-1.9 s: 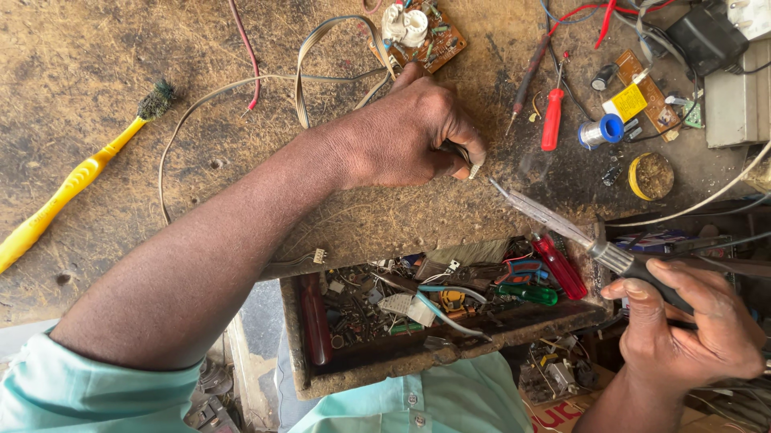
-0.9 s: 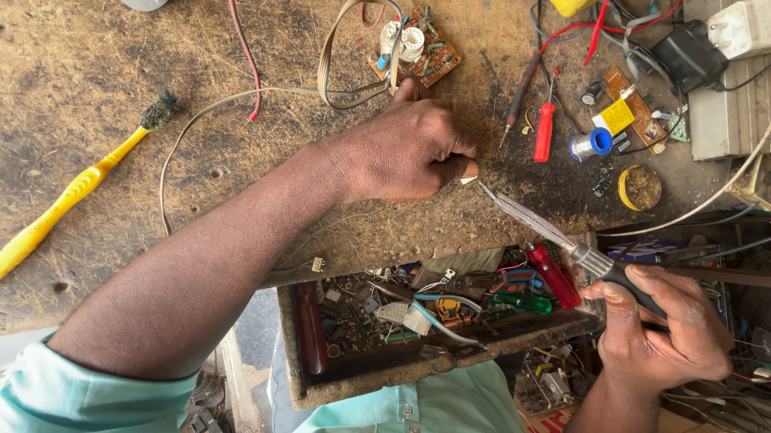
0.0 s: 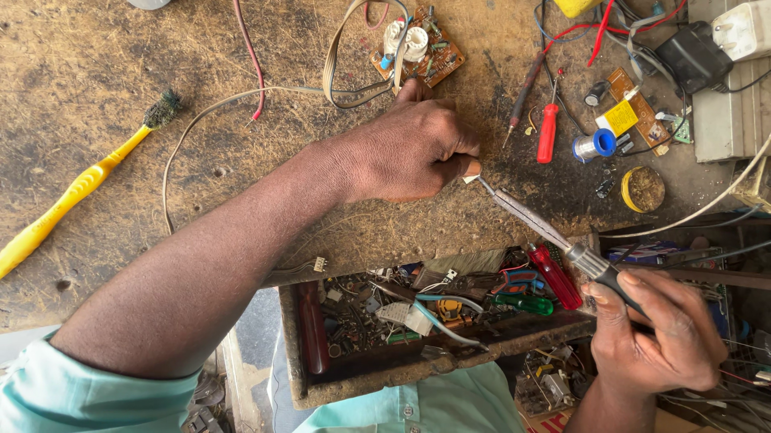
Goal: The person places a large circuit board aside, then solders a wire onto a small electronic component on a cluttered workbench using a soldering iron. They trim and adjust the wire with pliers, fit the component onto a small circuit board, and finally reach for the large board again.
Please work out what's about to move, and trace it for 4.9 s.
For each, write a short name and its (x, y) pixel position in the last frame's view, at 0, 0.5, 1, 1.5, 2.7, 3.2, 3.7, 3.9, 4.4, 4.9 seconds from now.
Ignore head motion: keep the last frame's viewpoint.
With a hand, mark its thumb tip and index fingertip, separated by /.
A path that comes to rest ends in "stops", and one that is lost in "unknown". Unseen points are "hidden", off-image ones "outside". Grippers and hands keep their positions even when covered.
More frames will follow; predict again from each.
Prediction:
soldering iron: (585, 259) (586, 262) (585, 263) (580, 261) (578, 268) (576, 266) (573, 267) (573, 266) (579, 272) (572, 267)
right hand: (595, 279)/(629, 278) (598, 279)/(631, 277) (602, 282)/(631, 278) (595, 282)/(627, 278) (598, 288)/(624, 282) (590, 287)/(622, 283) (582, 286)/(620, 286) (584, 288)/(621, 287) (592, 290)/(626, 288) (581, 289)/(617, 285)

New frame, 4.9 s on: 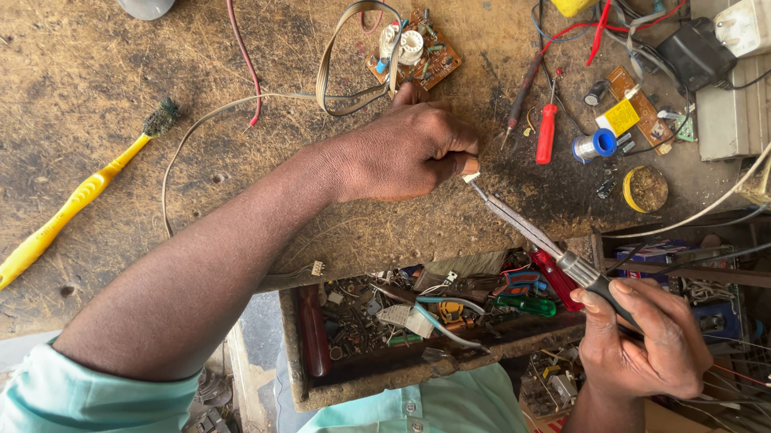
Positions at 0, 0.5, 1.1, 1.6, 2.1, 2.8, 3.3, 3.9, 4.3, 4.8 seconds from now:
soldering iron: (575, 267) (571, 269) (573, 273) (568, 273) (570, 275) (700, 275) outside hidden hidden hidden
small white connector: (471, 177) (470, 177) (471, 175) (471, 176) (470, 175) (468, 171) (451, 170) (492, 173) hidden hidden
beige flat cable: (320, 96) (322, 96) (322, 98) (321, 98) (322, 97) (315, 95) (278, 94) (334, 108) (372, 108) (342, 77)
left hand: (470, 174)/(462, 175) (468, 173)/(465, 175) (468, 171)/(468, 172) (471, 172)/(462, 174) (473, 173)/(465, 173) (468, 164)/(458, 171) (445, 165)/(448, 165) (476, 174)/(491, 166) (470, 163)/(496, 149) (521, 58)/(536, 16)
right hand: (584, 289)/(621, 286) (580, 289)/(617, 289) (582, 292)/(619, 291) (576, 292)/(611, 293) (587, 297)/(619, 292) (725, 316)/(731, 311) outside (669, 200)/(688, 194) (537, 183)/(559, 166) (425, 229)/(429, 206)

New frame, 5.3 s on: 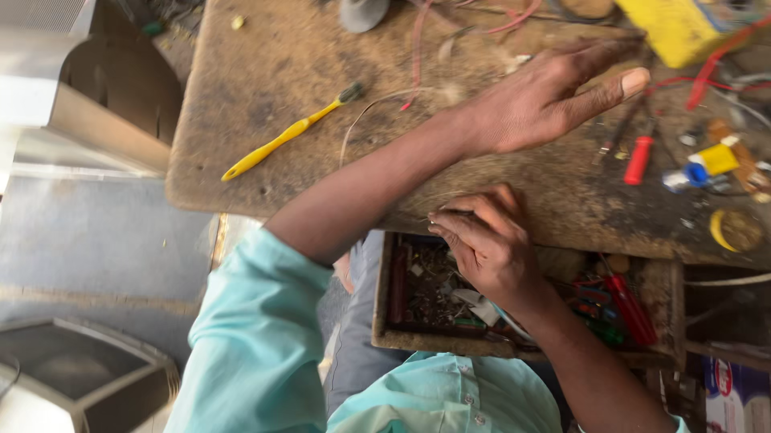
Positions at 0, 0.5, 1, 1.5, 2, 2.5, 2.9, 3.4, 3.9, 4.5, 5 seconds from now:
small white connector: (432, 225) (503, 194) (573, 163) (575, 170) (574, 166) (577, 174) (584, 171) (580, 166) (576, 163) (578, 180) (568, 186)
beige flat cable: (446, 90) (421, 96) (415, 116) stops
round yellow flux tin: (735, 230) (735, 230) (735, 230) (735, 230) (735, 230) (735, 230) (760, 229) (603, 174) (588, 178) (712, 228) (668, 223)
left hand: (643, 92)/(645, 26) (561, 168)/(581, 150) (545, 172)/(566, 169) (551, 178)/(568, 174) (549, 175)/(565, 169) (544, 184)/(562, 178) (561, 180)/(576, 174) (562, 180)/(573, 161) (561, 180)/(565, 155) (545, 189)/(562, 182) (541, 192)/(561, 185)
right hand: (440, 227)/(436, 213) (565, 162)/(562, 155) (581, 189)/(580, 172) (565, 194)/(582, 174) (585, 191)/(613, 164) (723, 254)/outside (708, 249)/outside (575, 204)/(632, 160) (560, 205)/(610, 165) (658, 241)/(733, 229) outside

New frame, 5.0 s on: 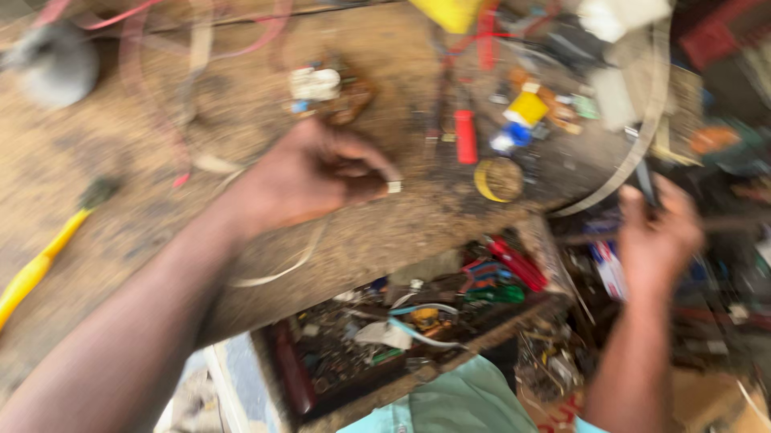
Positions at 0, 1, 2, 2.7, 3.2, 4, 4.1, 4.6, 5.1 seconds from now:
soldering iron: (642, 174) (577, 221) (532, 200) (541, 177) (580, 175) (587, 212) (546, 213) (528, 218) (525, 217)
small white connector: (394, 186) (394, 199) (396, 205) stops
beige flat cable: (211, 164) (224, 150) stops
left hand: (380, 192)/(396, 177) (391, 201)/(397, 189) (393, 209)/(398, 194) (389, 212)/(398, 197) (390, 210)/(398, 195) (389, 204)/(394, 185) stops
right hand: (631, 189)/(656, 176) (616, 232)/(623, 225) (572, 201)/(575, 193) (585, 173)/(586, 165) (625, 182)/(629, 172) (614, 240)/(603, 232) (596, 228)/(592, 220) (566, 222)/(565, 221) (563, 217)/(560, 216)

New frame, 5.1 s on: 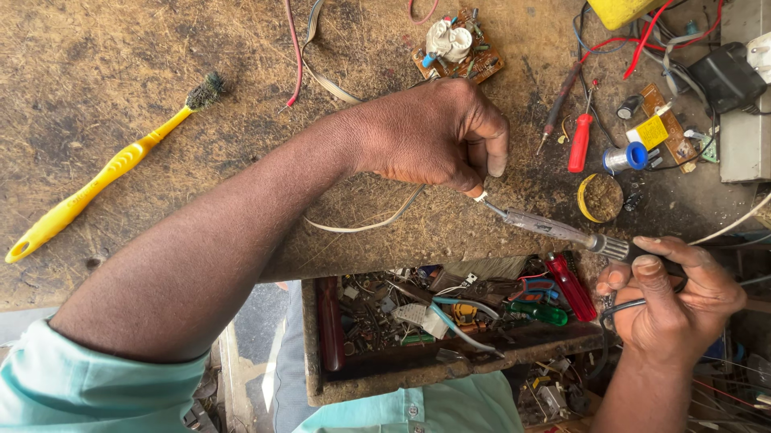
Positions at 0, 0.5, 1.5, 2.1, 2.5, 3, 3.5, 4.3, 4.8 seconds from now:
soldering iron: (610, 247) (604, 227) (615, 221) (645, 267) (613, 268) (612, 267) (609, 272) (618, 278) (610, 272)
left hand: (478, 197)/(489, 177) (476, 199)/(491, 179) (476, 198)/(491, 179) (482, 186)/(489, 172) (480, 186)/(490, 171) (483, 189)/(491, 171) (480, 185)/(489, 170) stops
right hand: (643, 259)/(641, 256) (641, 231)/(631, 229) (665, 221)/(661, 217) (672, 278)/(678, 281) (641, 289)/(660, 286) (637, 280)/(655, 275) (623, 295)/(654, 277) (631, 297)/(660, 291) (629, 292)/(661, 286)

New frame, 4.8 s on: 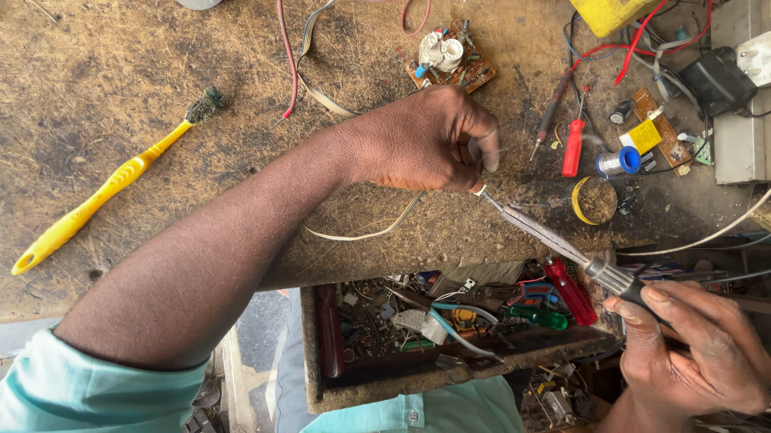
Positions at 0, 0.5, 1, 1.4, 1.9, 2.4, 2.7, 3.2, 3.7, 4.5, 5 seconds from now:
soldering iron: (608, 275) (603, 275) (605, 277) (633, 282) (614, 278) outside outside (709, 300) (617, 293) (593, 281) (583, 283)
beige flat cable: (324, 100) (325, 100) (326, 100) (325, 100) (325, 101) (309, 106) (306, 103) (314, 101) (317, 103) stops
left hand: (474, 187)/(485, 172) (475, 187)/(485, 173) (475, 190)/(488, 175) (476, 190)/(488, 174) (474, 191)/(487, 176) (456, 192)/(477, 191) (454, 201)/(472, 187) (469, 186)/(477, 180) (477, 179)/(472, 182) stops
right hand: (628, 296)/(659, 289) (615, 299)/(645, 295) (620, 301)/(650, 293) (650, 307)/(681, 302) (634, 295)/(663, 294) outside outside (721, 327)/(729, 329) (636, 323)/(665, 322) (608, 304)/(643, 297) (586, 312)/(627, 304)

